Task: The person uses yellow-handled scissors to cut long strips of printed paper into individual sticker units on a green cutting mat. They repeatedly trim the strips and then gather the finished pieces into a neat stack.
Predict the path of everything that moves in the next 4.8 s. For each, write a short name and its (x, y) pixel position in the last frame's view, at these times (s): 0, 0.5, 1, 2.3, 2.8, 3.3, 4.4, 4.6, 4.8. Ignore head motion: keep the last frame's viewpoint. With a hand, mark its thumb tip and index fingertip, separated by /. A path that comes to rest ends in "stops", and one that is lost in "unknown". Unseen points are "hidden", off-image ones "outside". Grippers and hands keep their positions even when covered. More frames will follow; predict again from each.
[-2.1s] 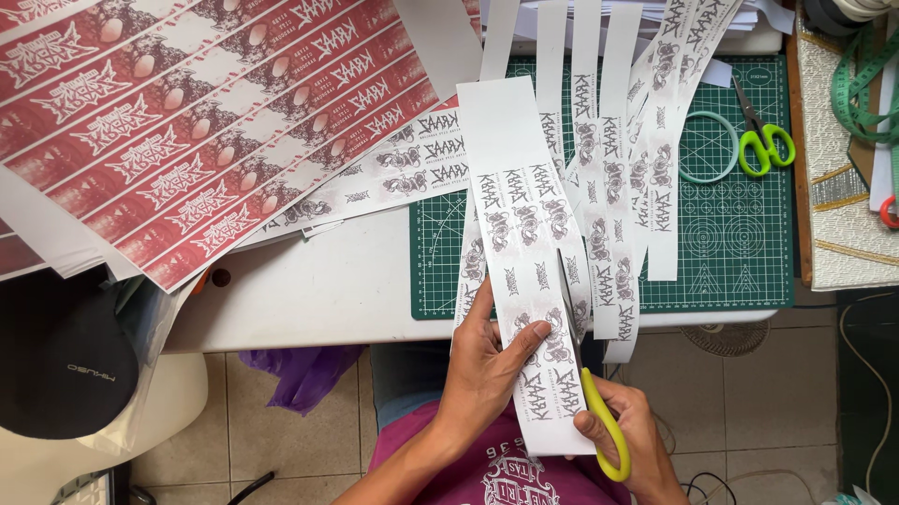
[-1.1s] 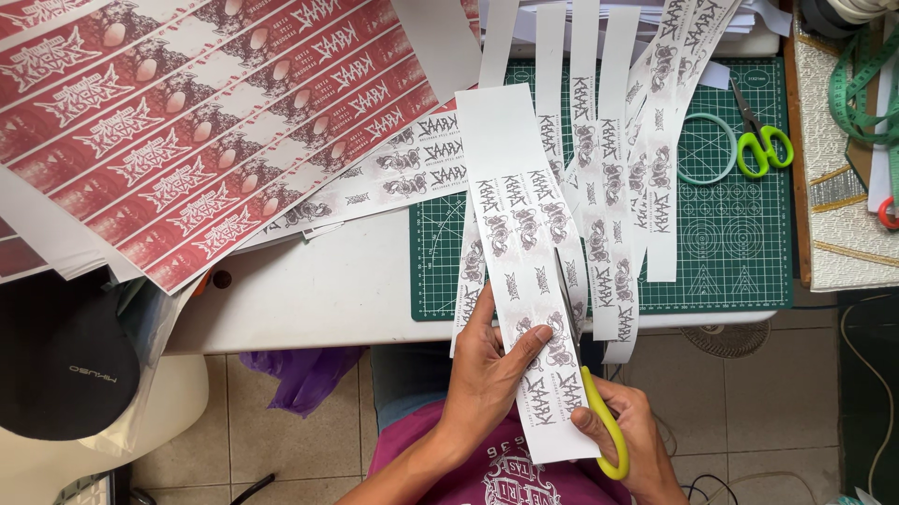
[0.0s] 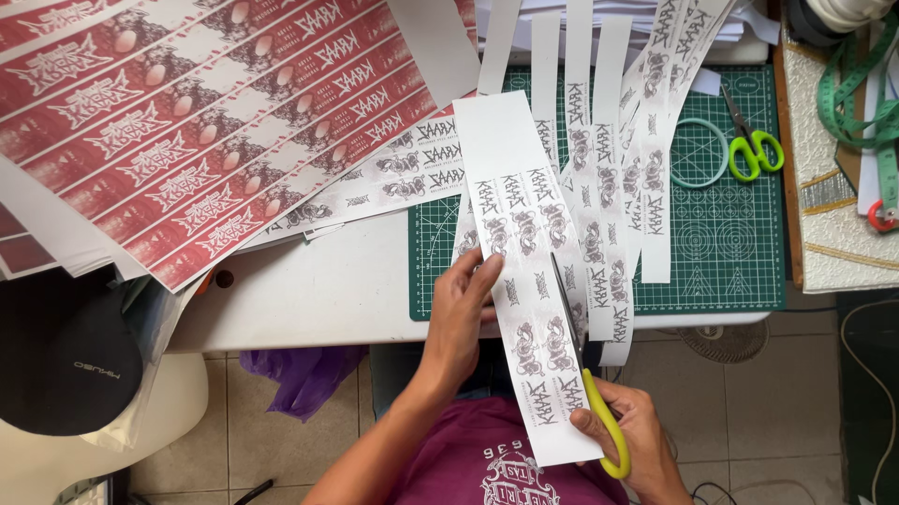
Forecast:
white paper sheet with black printed strips: (525, 281) (531, 296) (529, 299) (529, 305) (531, 318) (533, 327) stops
left hand: (497, 267)/(506, 254) (541, 293)/(537, 272) (538, 302)/(534, 280) (532, 298)/(529, 278) (540, 286)/(538, 266) (542, 296)/(538, 275) (542, 305)/(539, 282) stops
right hand: (567, 410)/(558, 391) (577, 420)/(560, 391) (572, 420)/(556, 396) (568, 414)/(556, 395) (578, 425)/(557, 395) (574, 425)/(554, 395) (571, 422)/(556, 395) stops

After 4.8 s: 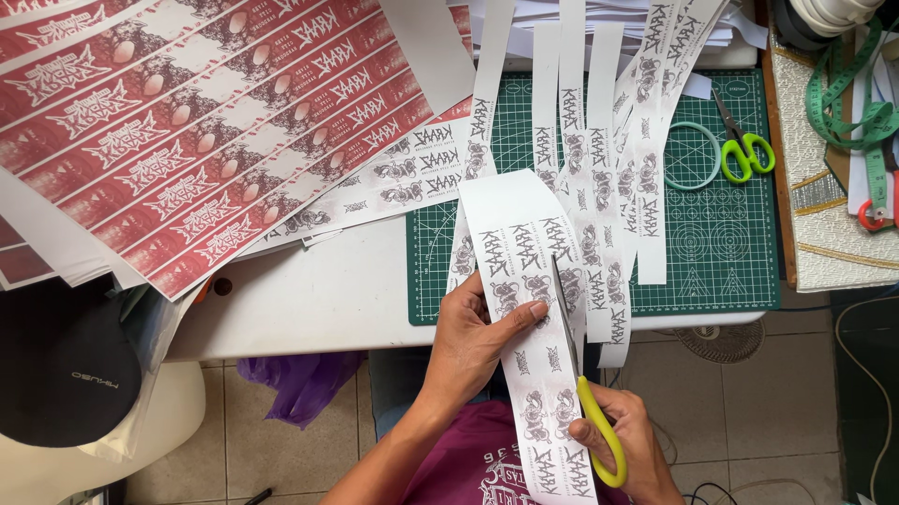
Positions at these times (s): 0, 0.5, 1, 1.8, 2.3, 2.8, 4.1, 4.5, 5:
left hand: (541, 308)/(537, 286) (530, 280)/(525, 255) (533, 292)/(528, 266) (533, 292)/(525, 264) (540, 300)/(535, 275) (537, 301)/(533, 274) (539, 268)/(537, 253) (542, 276)/(541, 260) (543, 276)/(540, 261)

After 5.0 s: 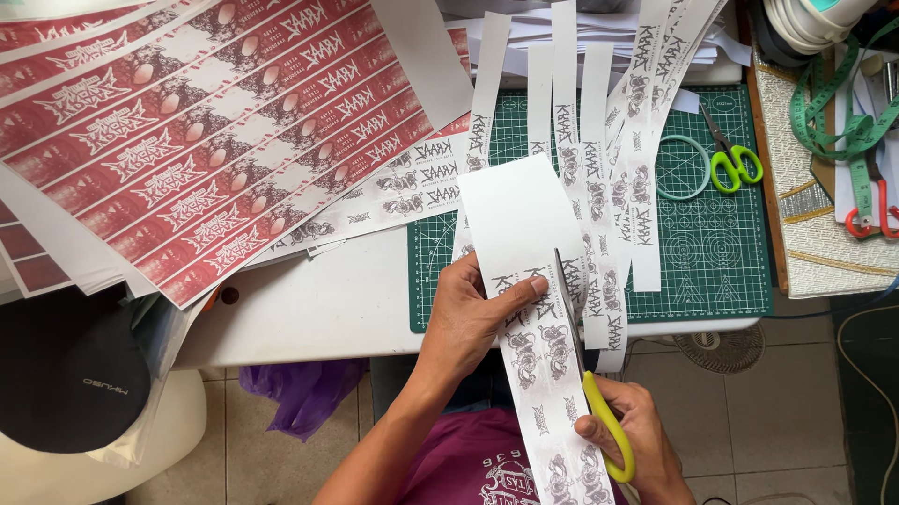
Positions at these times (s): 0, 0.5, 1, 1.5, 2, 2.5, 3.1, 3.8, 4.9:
left hand: (540, 284)/(538, 269) (539, 284)/(537, 273) (537, 285)/(537, 270) (533, 274)/(528, 260) (539, 284)/(535, 271) (537, 287)/(535, 274) (539, 288)/(537, 275) (545, 299)/(543, 286) (542, 299)/(541, 288)

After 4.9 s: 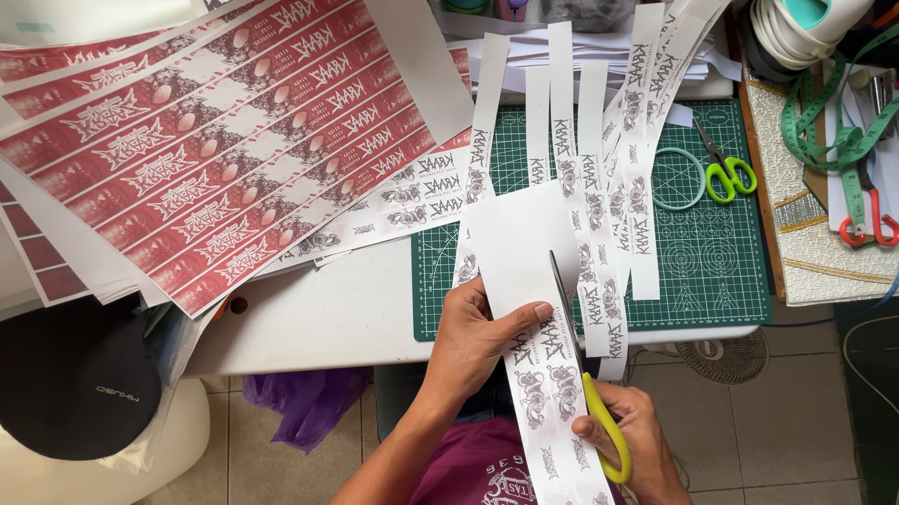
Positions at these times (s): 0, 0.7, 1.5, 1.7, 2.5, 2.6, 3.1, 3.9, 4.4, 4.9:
yellow-handled scissors: (587, 382) (588, 374) (584, 357) (585, 353) (575, 348) (570, 348) (568, 347) (549, 251) (543, 195) (560, 226)
white paper sheet with black printed strips: (542, 369) (544, 372) (542, 370) (545, 372) (533, 358) (530, 356) (531, 367) (518, 283) (509, 229) (493, 174)
left hand: (543, 308)/(542, 297) (549, 315)/(543, 300) (552, 319)/(549, 308) (554, 323)/(550, 310) (511, 267)/(516, 279) (514, 266)/(518, 265) (523, 282)/(528, 281) (506, 180)/(512, 184) (492, 99)/(496, 100) outside
right hand: (571, 418)/(558, 400) (569, 409)/(560, 397) (570, 390)/(555, 381) (579, 386)/(556, 380) (562, 384)/(547, 375) (555, 383)/(541, 372) (560, 382)/(537, 367) (530, 271)/(534, 297) (533, 219)/(537, 244) (536, 264)/(541, 232)

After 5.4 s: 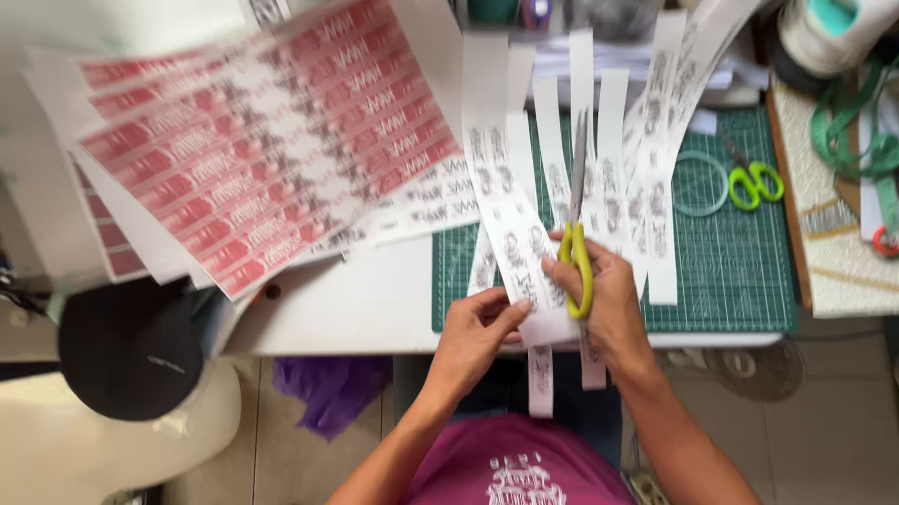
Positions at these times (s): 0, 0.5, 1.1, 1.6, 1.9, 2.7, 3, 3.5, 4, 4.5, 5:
yellow-handled scissors: (575, 234) (644, 402) (612, 400) (611, 399) (611, 399) (611, 399) (612, 399) (613, 400) (617, 401) stops
left hand: (520, 302)/(526, 298) (548, 300)/(552, 286) (569, 329)/(568, 317) (569, 329)/(568, 317) (565, 328)/(566, 318) (564, 329)/(565, 317) (564, 329)/(565, 318) (565, 330)/(566, 320) (564, 331)/(567, 317) (561, 328)/(563, 320) (547, 288)/(549, 304)
right hand: (544, 263)/(547, 240) (639, 454)/(612, 399) (600, 450)/(586, 391) (597, 448)/(585, 392) (595, 443)/(586, 395) (594, 441)/(586, 399) (596, 440)/(588, 400) (596, 439)/(591, 401) (597, 441)/(596, 402) (603, 445)/(599, 404) (603, 449)/(600, 406)

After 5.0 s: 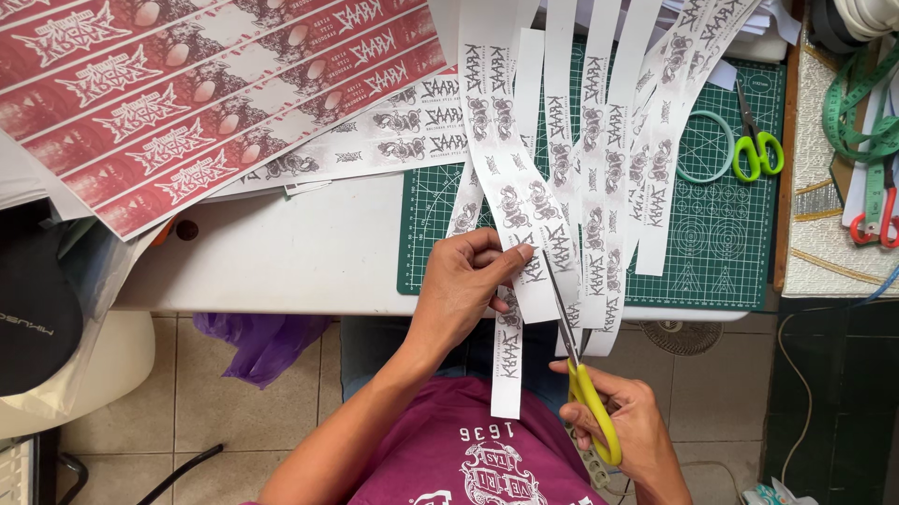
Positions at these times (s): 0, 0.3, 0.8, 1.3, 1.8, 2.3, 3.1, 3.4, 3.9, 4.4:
white paper sheet with black printed strips: (504, 163) (505, 163) (525, 190) (526, 194) (526, 194) (525, 195) (535, 207) (535, 215) stops
left hand: (528, 248)/(527, 265) (524, 252)/(525, 267) (538, 286)/(539, 296) (541, 290)/(539, 302) (541, 290)/(541, 302) (541, 293)/(539, 305) (544, 270)/(548, 272) (543, 281)/(550, 282) (545, 282)/(550, 287) (543, 282)/(548, 289)
right hand: (557, 409)/(555, 365) (566, 419)/(549, 369) (567, 413)/(547, 375) (564, 406)/(553, 395) (561, 404)/(556, 398) (560, 400)/(556, 393) stops

